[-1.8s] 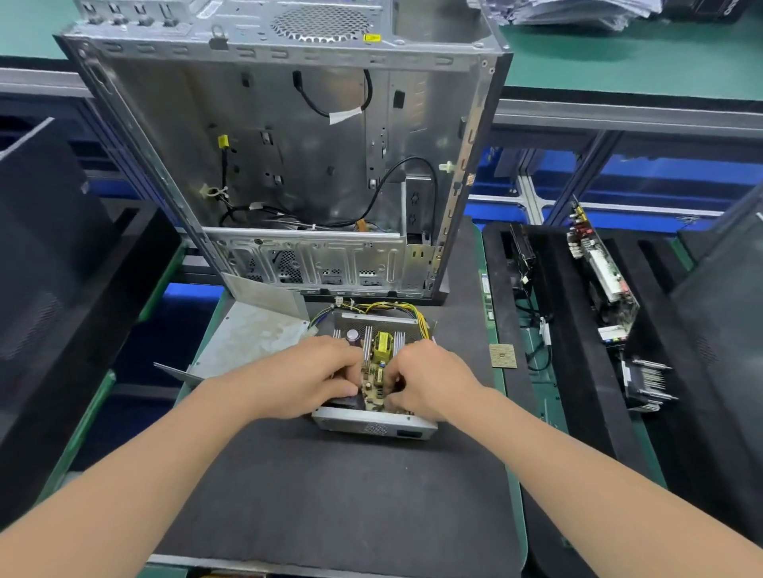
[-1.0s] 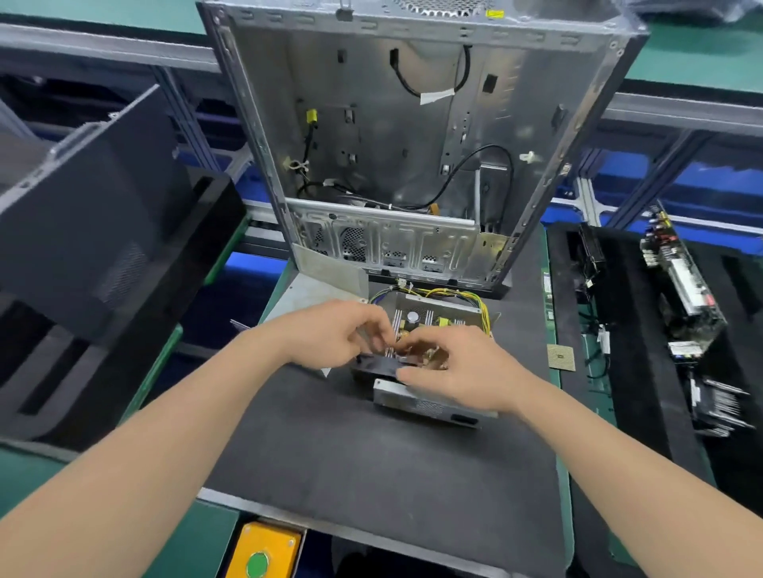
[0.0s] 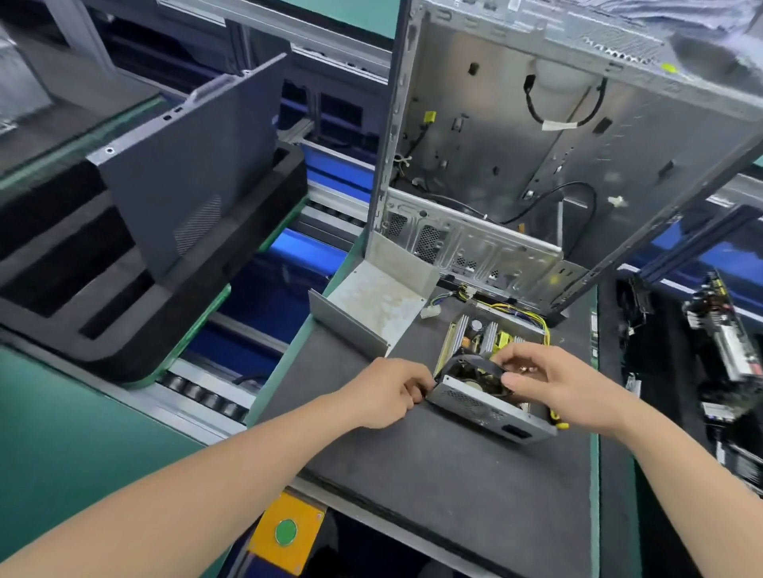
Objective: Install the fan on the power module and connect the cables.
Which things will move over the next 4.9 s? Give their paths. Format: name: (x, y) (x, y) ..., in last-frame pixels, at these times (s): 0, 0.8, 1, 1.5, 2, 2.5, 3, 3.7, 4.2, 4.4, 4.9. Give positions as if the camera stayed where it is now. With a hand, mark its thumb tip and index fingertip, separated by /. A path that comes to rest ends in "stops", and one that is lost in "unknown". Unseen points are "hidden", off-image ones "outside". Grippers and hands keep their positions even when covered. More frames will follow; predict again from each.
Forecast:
black cooling fan: (473, 375) (472, 380) (471, 382) (473, 382) (475, 382) (500, 346) (495, 355) (489, 365) (478, 378) (490, 380) (490, 383)
left hand: (397, 393)/(426, 394) (429, 398)/(430, 393) (437, 404)/(431, 401) (436, 406)/(432, 397) (448, 404)/(434, 399) (506, 344)/(492, 310) (484, 322)/(477, 310) (471, 349)/(477, 331) (463, 383)/(446, 361) (476, 362)/(476, 361) (479, 374)/(472, 372)
right hand: (501, 378)/(490, 370) (490, 383)/(489, 388) (489, 387)/(485, 388) (494, 384)/(489, 386) (499, 382)/(488, 380) (539, 346)/(509, 348) (540, 348)/(510, 347) (511, 404)/(519, 406) (526, 408)/(511, 401) (526, 410)/(517, 406) (528, 392)/(517, 390)

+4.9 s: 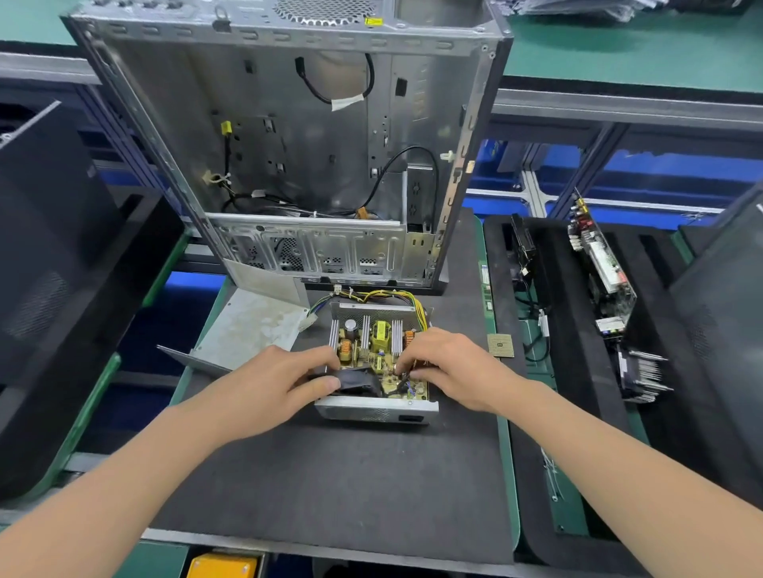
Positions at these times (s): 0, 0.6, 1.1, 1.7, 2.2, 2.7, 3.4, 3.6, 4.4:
left hand: (336, 379)/(335, 377) (343, 378)/(341, 379) (339, 390)/(347, 381) (321, 386)/(329, 376) (335, 385)/(340, 384) (326, 386)/(333, 392) (305, 397)/(333, 391) (317, 400)/(332, 395) (332, 395)/(321, 393)
right hand: (411, 373)/(401, 374) (408, 369)/(396, 380) (410, 371)/(393, 373) (393, 369)/(391, 373) (396, 385)/(394, 382) (395, 384)/(378, 379) (393, 386)/(382, 383) (390, 385)/(380, 383) (378, 401)/(374, 386)

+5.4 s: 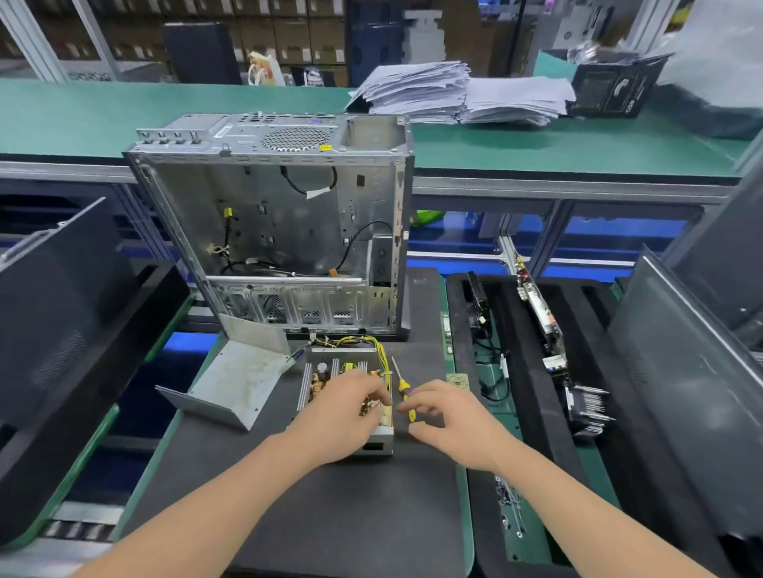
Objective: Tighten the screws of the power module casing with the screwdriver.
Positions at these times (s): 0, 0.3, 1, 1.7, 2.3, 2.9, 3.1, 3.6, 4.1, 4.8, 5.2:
yellow and grey screwdriver: (404, 389) (404, 389) (404, 389) (404, 389) (404, 389) (404, 389) (404, 389) (404, 389) (404, 389) (404, 389) (423, 374)
left hand: (381, 405)/(391, 404) (422, 408)/(434, 406) (476, 436)/(483, 421) (461, 430)/(473, 421) (463, 430)/(471, 421) (461, 430)/(470, 421) (461, 429)/(471, 422) (463, 429)/(471, 417) (458, 401)/(461, 394) (369, 363)/(369, 364) (350, 355)/(354, 363)
right hand: (413, 427)/(396, 413) (468, 421)/(450, 410) (564, 460)/(555, 446) (557, 465)/(553, 455) (536, 433)/(514, 425) (496, 420)/(496, 412) (499, 424)/(496, 414) (487, 413)/(486, 407) (470, 396)/(488, 380) (403, 363)/(411, 364) (420, 389)/(423, 389)

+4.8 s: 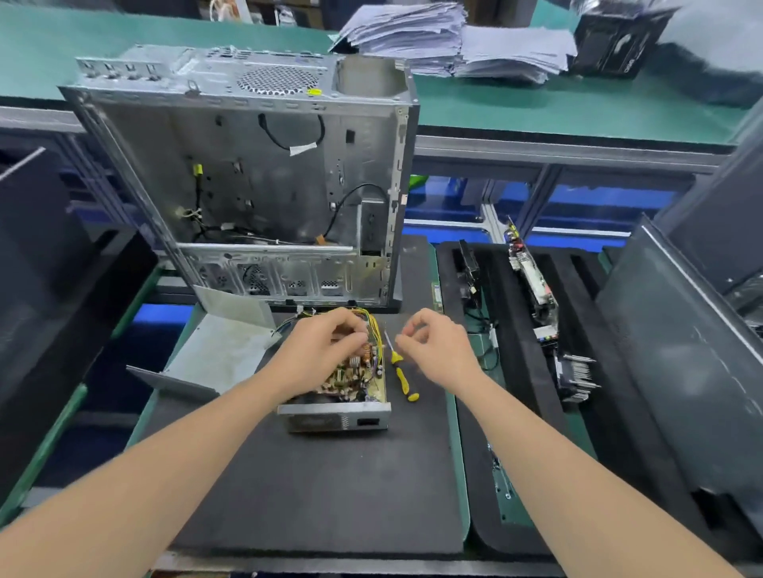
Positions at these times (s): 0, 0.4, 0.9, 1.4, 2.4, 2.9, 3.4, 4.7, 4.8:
silver power supply module: (340, 387) (340, 387) (340, 387) (340, 387) (340, 387) (340, 387) (337, 380) (353, 373) (352, 372)
black cooling fan: (311, 400) (311, 400) hidden hidden hidden hidden hidden (331, 372) (328, 367)
yellow and grey screwdriver: (398, 364) (417, 346) (412, 342) (415, 344) (396, 348) (388, 355) (387, 374) (398, 308) (397, 304)
small black screw: hidden hidden (374, 307) (369, 313) (358, 305) (354, 306) (353, 325) (363, 258) (361, 257)
left hand: (363, 337)/(364, 339) (342, 329)/(346, 337) (368, 305)/(379, 307) (365, 306)/(376, 317) (354, 301)/(369, 310) (355, 313)/(368, 320) (340, 401)/(336, 382) (337, 357)/(344, 354) (332, 350)/(330, 348)
right hand: (398, 337)/(406, 337) (414, 362)/(417, 362) (412, 341)/(407, 350) (413, 350)/(416, 350) (387, 353)/(397, 354) (379, 356)/(378, 363) (371, 384)/(374, 382) (377, 330)/(384, 312) (377, 324)/(384, 311)

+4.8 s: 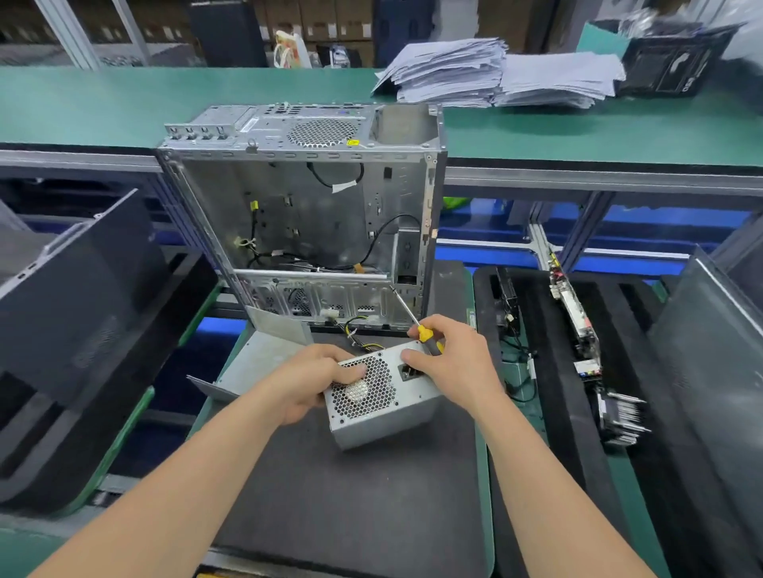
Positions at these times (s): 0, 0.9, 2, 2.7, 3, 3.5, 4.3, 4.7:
silver power supply module: (381, 396) (374, 383) stops
yellow and grey screwdriver: (426, 334) (409, 325) (405, 298) (401, 299) (397, 301) (380, 290) (375, 289) (371, 289)
small black screw: (392, 287) (366, 298) (368, 338) (366, 338) (366, 340) (361, 336) (374, 339) hidden
left hand: (363, 374)/(361, 371) (362, 375)/(385, 351) (363, 373)/(381, 353) (363, 374)/(381, 354) (363, 374)/(382, 352) (365, 373)/(381, 352) (383, 347)/(381, 344) (383, 344)/(382, 340)
right hand: (405, 352)/(412, 339) (411, 333)/(408, 314) (405, 279)/(408, 287) (398, 283)/(401, 289) (392, 288)/(396, 293) (356, 295)/(374, 270) (362, 295)/(363, 285) (352, 291)/(354, 281)

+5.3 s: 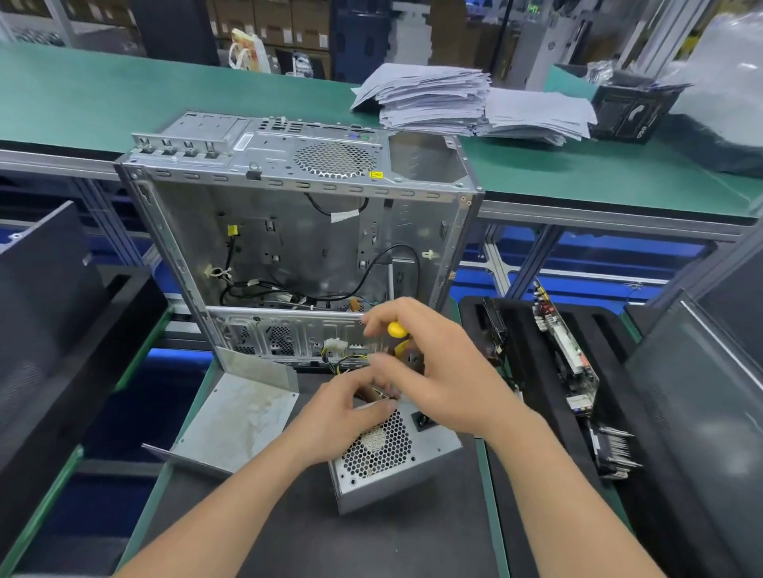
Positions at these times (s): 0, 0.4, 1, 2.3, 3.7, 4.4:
right hand: (378, 355)/(375, 340) (388, 350)/(390, 328) (391, 354)/(388, 339) (373, 354)/(403, 325) (370, 370)/(369, 345) (365, 349)/(388, 325)

